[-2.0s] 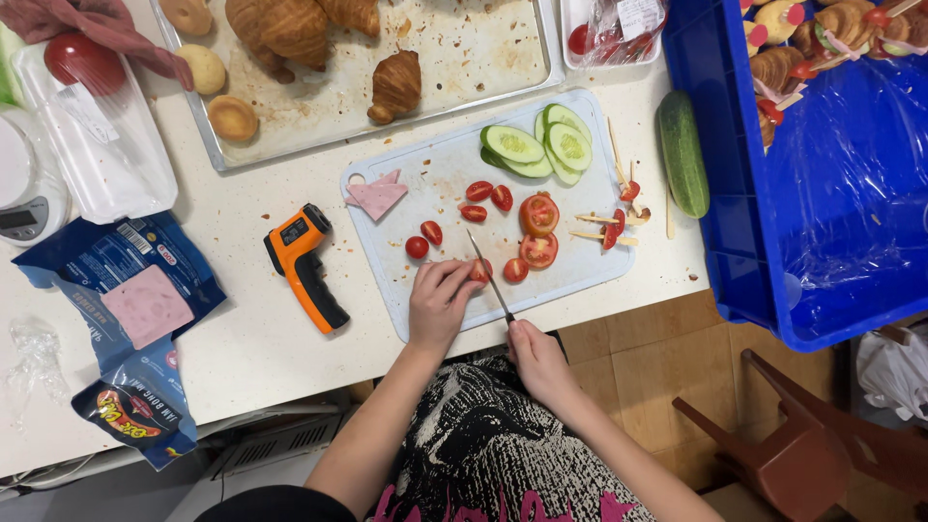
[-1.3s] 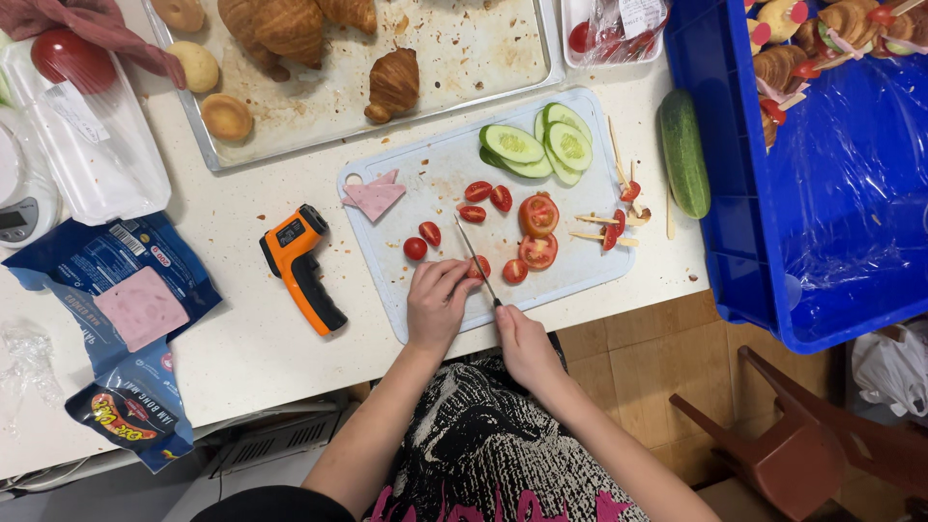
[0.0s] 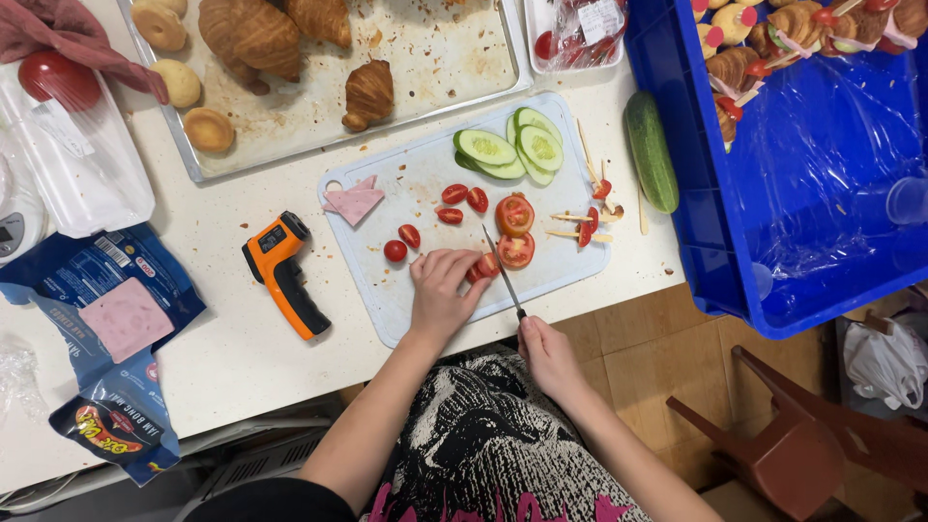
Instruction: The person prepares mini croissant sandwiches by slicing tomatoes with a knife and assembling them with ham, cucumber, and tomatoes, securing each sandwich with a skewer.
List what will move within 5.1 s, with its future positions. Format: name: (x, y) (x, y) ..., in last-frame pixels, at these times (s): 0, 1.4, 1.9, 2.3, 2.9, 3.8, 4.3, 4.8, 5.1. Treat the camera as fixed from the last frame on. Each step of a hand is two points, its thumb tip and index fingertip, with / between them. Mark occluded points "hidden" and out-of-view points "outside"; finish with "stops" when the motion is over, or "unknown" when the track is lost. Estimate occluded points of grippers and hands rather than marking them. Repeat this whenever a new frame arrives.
black-handled knife: (512, 290) (519, 282) (492, 210) (492, 261) (482, 290) (483, 276) (490, 283) (479, 288) (470, 266)
whole cherry tomato: (394, 251) (394, 251) (394, 251) (391, 255) (448, 290) (457, 281) (471, 278) (455, 279) (463, 281)
left hand: (489, 283)/(478, 255) (469, 276)/(454, 251) (468, 252)/(458, 223) (400, 267)/(386, 244) (456, 305)/(444, 279) (457, 296)/(450, 277) (474, 291)/(464, 274) (463, 292)/(444, 276) (471, 289)/(459, 272)
right hand: (527, 321)/(524, 346) (525, 314)/(520, 338) (482, 248)/(475, 237) (493, 300)/(484, 291) (484, 327)/(474, 324) (471, 296)/(469, 290) (498, 305)/(480, 309) (496, 314)/(477, 323) (488, 296)/(470, 305)

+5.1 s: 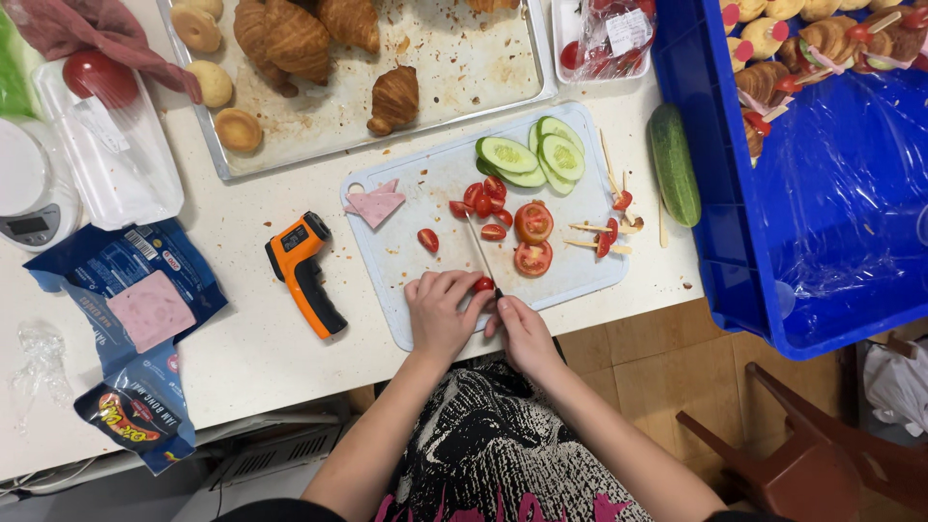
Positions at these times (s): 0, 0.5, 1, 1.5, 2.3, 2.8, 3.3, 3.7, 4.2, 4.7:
black-handled knife: (489, 271) (504, 277) (502, 296) (498, 294) (496, 296) (523, 336) (512, 298) (504, 304) (493, 294) (495, 291)
whole cherry tomato: (483, 286) (478, 277) (480, 275) (481, 272) (483, 273) (473, 270) (478, 267) (474, 271) (480, 268) (480, 266)
left hand: (490, 294)/(479, 276) (482, 293)/(471, 271) (482, 287)/(471, 265) (483, 287)/(474, 266) (483, 287)/(475, 268) (478, 285)/(467, 264) (479, 281)/(472, 261) (482, 286)/(472, 257) (474, 281)/(468, 264) (481, 278)/(472, 260)
right hand: (505, 302)/(487, 310) (519, 305)/(499, 311) (520, 320)/(501, 336) (515, 321)/(502, 340) (511, 320)/(505, 346) (537, 357)/(540, 382) (528, 325)/(520, 348) (520, 333)/(513, 357) (511, 322)/(505, 348) (510, 319)/(506, 345)

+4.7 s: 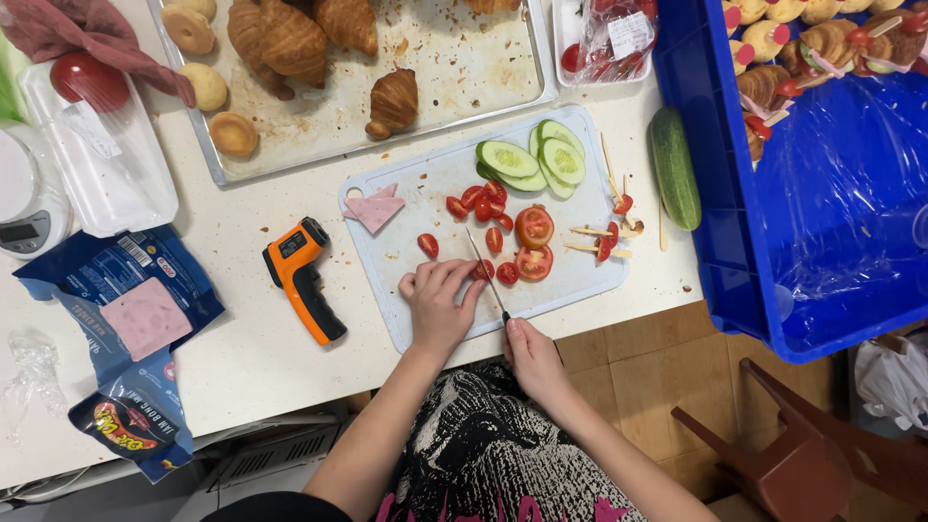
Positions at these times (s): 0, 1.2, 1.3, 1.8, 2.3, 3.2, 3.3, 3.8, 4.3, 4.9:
black-handled knife: (496, 294) (558, 303) (557, 300) (524, 315) (508, 314) (497, 302) (493, 293) (574, 331) (676, 276) (678, 206)
cherry tomato half: (508, 273) (508, 273) (508, 273) (491, 281) (489, 289) (487, 283) (487, 281) (505, 278) (511, 264) (503, 267)
left hand: (483, 282)/(474, 265) (477, 257)/(472, 241) (467, 253)/(466, 238) (495, 287)/(491, 263) (489, 302)/(482, 282) (489, 297)/(480, 279) (490, 296)/(480, 279) (493, 290)/(478, 260) (504, 266)/(500, 245) (501, 274)/(485, 234)
right hand: (512, 323)/(508, 348) (571, 332)/(553, 351) (572, 328)/(554, 348) (544, 339)/(533, 362) (527, 341)/(517, 364) (515, 325)/(513, 349) (513, 319)/(511, 338) (582, 355)/(581, 382) (668, 314)/(684, 289) (671, 252)/(685, 219)

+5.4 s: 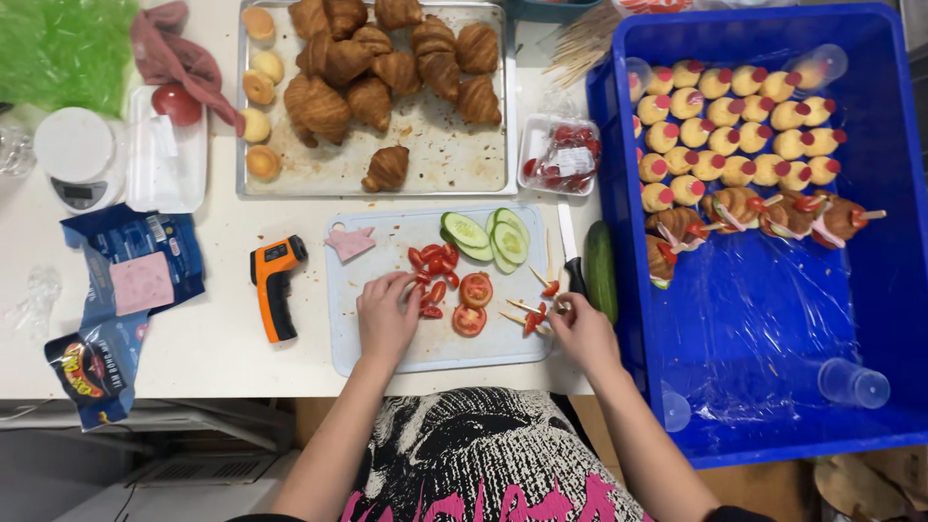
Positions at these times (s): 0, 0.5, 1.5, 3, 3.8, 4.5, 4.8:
thick tomato slice: (476, 290) (476, 290) (499, 324) (487, 324) (486, 317) (489, 332) (493, 336)
left hand: (417, 291)/(415, 276) (440, 300)/(432, 282) (477, 313)/(503, 330) (474, 331)/(478, 309) (482, 351)/(478, 292) (477, 334)/(481, 312) (481, 339)/(486, 322)
right hand: (551, 314)/(559, 299) (541, 321)/(554, 305) (505, 328)/(500, 321) (497, 324)/(485, 315) (495, 323)/(481, 306) (496, 333)/(484, 312) (500, 336)/(488, 321)

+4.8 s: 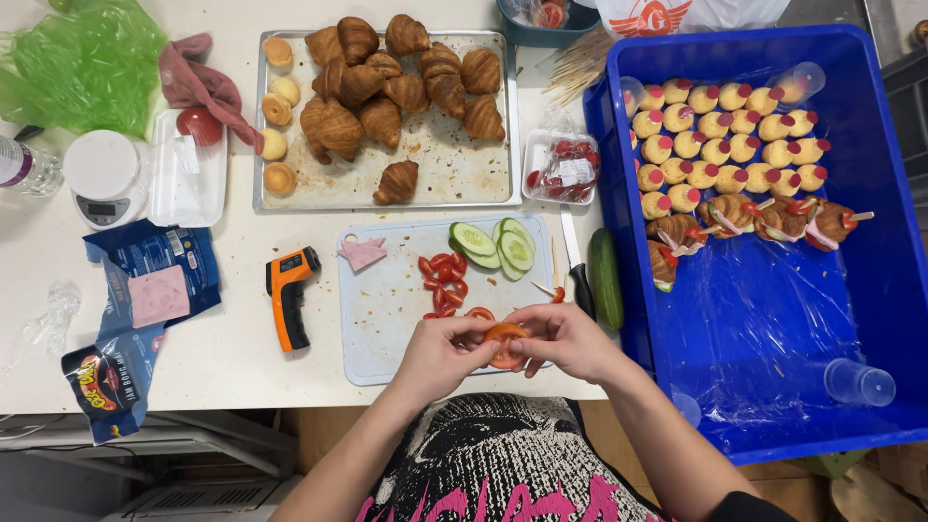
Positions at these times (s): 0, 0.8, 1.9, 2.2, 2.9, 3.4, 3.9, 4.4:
black-handled knife: (576, 264) (576, 264) (576, 264) (576, 264) (572, 263) (581, 258) (553, 276) (373, 310)
thick tomato slice: (506, 345) (505, 345) (407, 328) (397, 323) (388, 307) (403, 300) (398, 290) (392, 301)
left hand: (496, 345)/(500, 329) (500, 349)/(494, 337) (390, 316)/(408, 301) (377, 288)/(408, 291) (366, 272)/(411, 264) (381, 273)/(419, 269) (374, 267)/(400, 265) (376, 259)/(385, 279)
right hand: (514, 343)/(501, 329) (518, 345)/(501, 330) (570, 336)/(574, 306) (573, 332)/(577, 303) (596, 331)/(604, 318) (591, 309)/(607, 287) (576, 314)/(581, 310) (438, 362)/(444, 346)

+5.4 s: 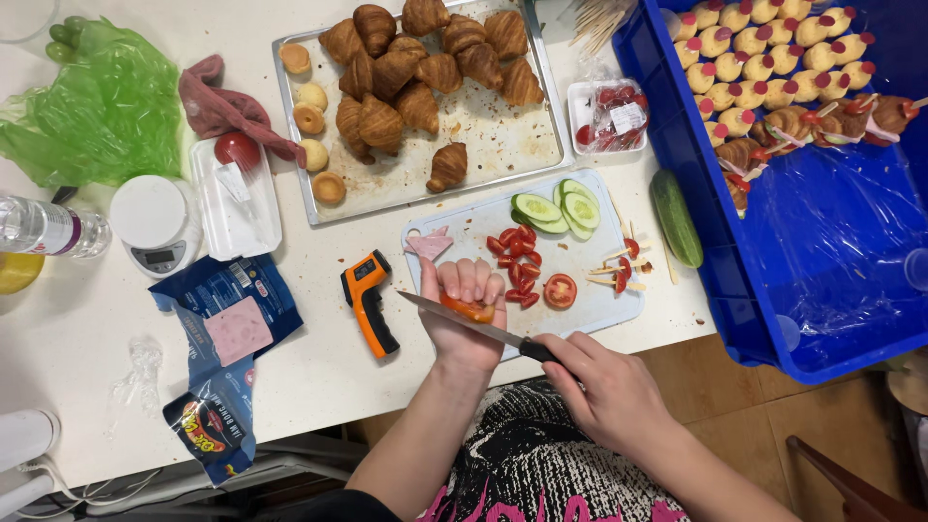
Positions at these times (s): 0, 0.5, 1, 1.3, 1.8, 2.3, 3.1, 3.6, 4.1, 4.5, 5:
black-handled knife: (500, 335) (500, 332) (498, 328) (499, 326) (495, 321) (493, 318) (502, 318) (503, 317) (497, 309) stops
thick tomato slice: (467, 307) (467, 307) (462, 305) (465, 306) (463, 310) (465, 311) (469, 314) (472, 315) (481, 314) stops
left hand: (423, 259)/(452, 299) (425, 258)/(453, 299) (417, 253)/(448, 298) (417, 254)/(451, 299) (408, 263)/(452, 301) (412, 266)/(456, 303) (417, 266)/(458, 305) (422, 269)/(462, 306) (453, 269)/(470, 303) (421, 283)/(481, 269) (434, 285)/(491, 270)
right hand: (548, 367)/(536, 341) (546, 362)/(534, 334) (545, 360)/(535, 331) (545, 357)/(536, 330) (539, 351)/(532, 322) (538, 347)/(530, 317) (545, 348)/(537, 317) (545, 347)/(539, 315) (540, 338)/(534, 306) stops

